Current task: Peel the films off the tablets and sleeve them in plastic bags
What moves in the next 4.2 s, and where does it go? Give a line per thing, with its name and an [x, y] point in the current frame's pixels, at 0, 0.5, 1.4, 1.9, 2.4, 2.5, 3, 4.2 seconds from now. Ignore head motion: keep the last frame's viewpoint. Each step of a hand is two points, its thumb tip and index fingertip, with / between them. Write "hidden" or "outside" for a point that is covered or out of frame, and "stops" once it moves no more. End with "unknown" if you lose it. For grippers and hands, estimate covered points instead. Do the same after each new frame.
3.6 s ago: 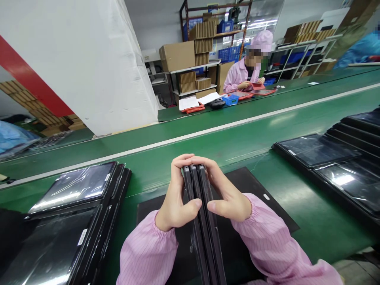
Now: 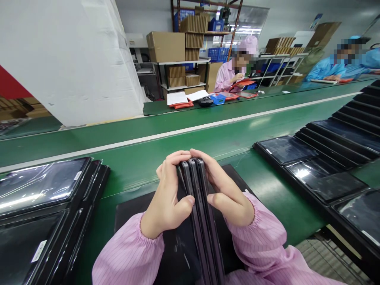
bunch of three black tablets: [202, 223] [203, 224] [203, 224] [202, 224] [201, 224] [199, 224] [196, 226] [197, 229]
right hand: [206, 196]/[190, 152] [206, 196]/[190, 151] [207, 198]/[191, 152] [207, 199]/[191, 152] [200, 183]/[188, 151] [201, 178]/[188, 151] [203, 200]/[188, 149] [198, 186]/[186, 157]

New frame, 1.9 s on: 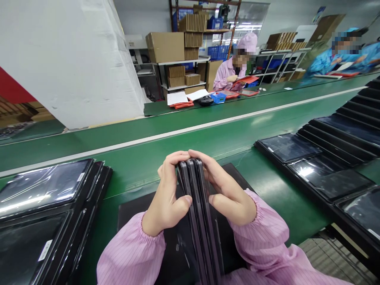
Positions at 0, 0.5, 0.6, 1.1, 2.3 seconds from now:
bunch of three black tablets: [201, 223] [199, 223] [197, 223] [195, 225] [195, 228]
right hand: [207, 198]/[189, 152] [199, 182]/[187, 150] [200, 178]/[186, 151] [203, 199]/[186, 149] [197, 186]/[184, 157]

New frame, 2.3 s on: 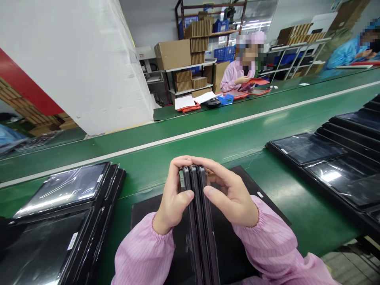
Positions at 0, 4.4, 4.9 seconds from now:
bunch of three black tablets: [201, 227] [230, 223] [230, 223]
long overlapping stack of sleeved tablets: [44, 247] [130, 160] [136, 160]
right hand: [203, 187]/[190, 160] [189, 145]/[186, 150] unknown

